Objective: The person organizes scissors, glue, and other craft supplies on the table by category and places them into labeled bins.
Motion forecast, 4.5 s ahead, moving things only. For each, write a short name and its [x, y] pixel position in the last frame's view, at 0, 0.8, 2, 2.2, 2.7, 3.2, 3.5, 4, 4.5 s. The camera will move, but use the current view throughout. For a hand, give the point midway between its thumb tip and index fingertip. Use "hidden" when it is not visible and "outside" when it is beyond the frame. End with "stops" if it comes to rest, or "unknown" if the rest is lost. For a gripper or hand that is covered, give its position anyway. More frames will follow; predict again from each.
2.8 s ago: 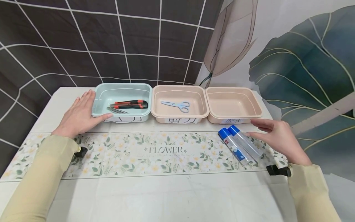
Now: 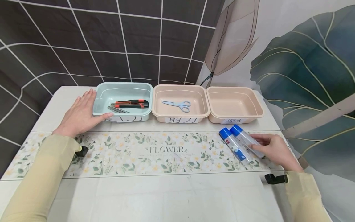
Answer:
clear glue bottle with blue cap: [247, 141] [251, 137] [249, 116] [247, 111] [247, 96] [245, 86] [243, 84] [238, 91] [230, 102]
right hand: [253, 142] [257, 138] [258, 119] [256, 114] [256, 98] [253, 87] [250, 85] [244, 92] [237, 103]

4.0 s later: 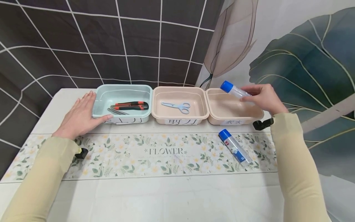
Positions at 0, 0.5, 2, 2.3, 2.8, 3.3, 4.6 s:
clear glue bottle with blue cap: [237, 93] [229, 103] [227, 107] stops
right hand: [243, 93] [236, 104] [237, 99] [239, 98] [243, 101] [247, 109] [247, 129]

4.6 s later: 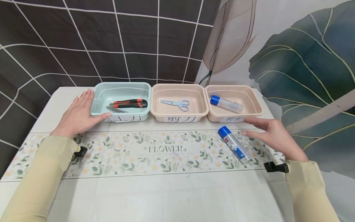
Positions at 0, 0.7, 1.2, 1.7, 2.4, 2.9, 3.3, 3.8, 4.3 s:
clear glue bottle with blue cap: [234, 144] [234, 144] [233, 145] [233, 145] [237, 141] [239, 136] [246, 121] [250, 104] [251, 87]
right hand: [247, 126] [237, 138] [234, 141] [234, 142] [238, 138] [241, 132] [250, 119] [254, 102] [256, 84]

